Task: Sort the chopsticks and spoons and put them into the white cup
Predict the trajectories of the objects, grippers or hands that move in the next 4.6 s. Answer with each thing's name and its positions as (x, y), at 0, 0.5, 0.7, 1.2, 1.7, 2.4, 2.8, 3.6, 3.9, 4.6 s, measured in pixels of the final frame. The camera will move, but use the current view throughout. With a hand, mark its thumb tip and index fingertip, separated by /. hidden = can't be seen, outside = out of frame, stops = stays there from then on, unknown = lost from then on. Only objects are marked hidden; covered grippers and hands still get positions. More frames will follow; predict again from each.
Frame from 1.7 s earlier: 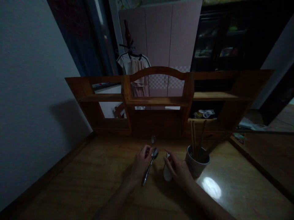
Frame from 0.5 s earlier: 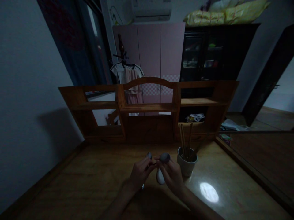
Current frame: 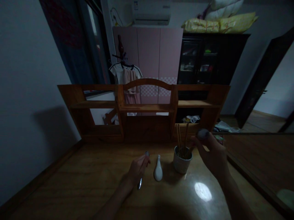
metal spoon: (198, 139) (182, 149) (180, 150) (176, 151) stops
metal spoon: (143, 170) (143, 170) (143, 170) (143, 170) (143, 170) (142, 170) (145, 162) (154, 162) (209, 155) (189, 149)
left hand: (147, 157)/(150, 164) (147, 157)/(150, 164) (147, 157)/(150, 165) (148, 157)/(151, 165) (148, 157)/(150, 165) (147, 157)/(145, 159) (145, 162)/(144, 162) (150, 162)/(153, 162) (140, 154)/(149, 153) (149, 159)/(150, 166)
right hand: (194, 139)/(197, 138) (181, 150)/(181, 151) (179, 153)/(180, 156) (175, 154)/(175, 155) (176, 153)/(174, 154) (179, 160)/(180, 144) (152, 179)/(149, 177) (156, 166)/(155, 169) (220, 161)/(214, 157) (191, 151)/(194, 158)

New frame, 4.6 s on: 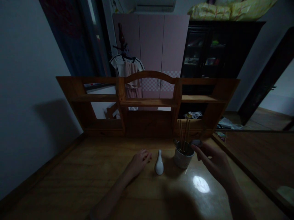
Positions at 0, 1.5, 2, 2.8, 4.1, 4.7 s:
metal spoon: (192, 145) (187, 149) (187, 149) hidden hidden hidden
white ceramic soup spoon: (159, 164) (159, 164) (159, 164) (159, 155) hidden (201, 144)
left hand: (151, 154)/(151, 160) (151, 155)/(150, 158) (150, 154)/(154, 151) (152, 156)/(157, 154) (151, 157)/(156, 153) (151, 155)/(154, 154)

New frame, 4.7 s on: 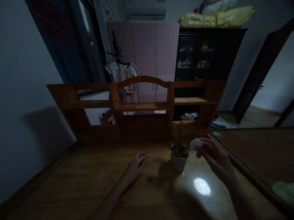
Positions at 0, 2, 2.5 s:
white ceramic soup spoon: (193, 146) (182, 154) (182, 154)
left hand: (146, 160)/(150, 158) (141, 163)/(139, 168) (140, 162)/(137, 167)
right hand: (199, 148)/(199, 140) (217, 155)/(213, 158) (203, 158)/(201, 158)

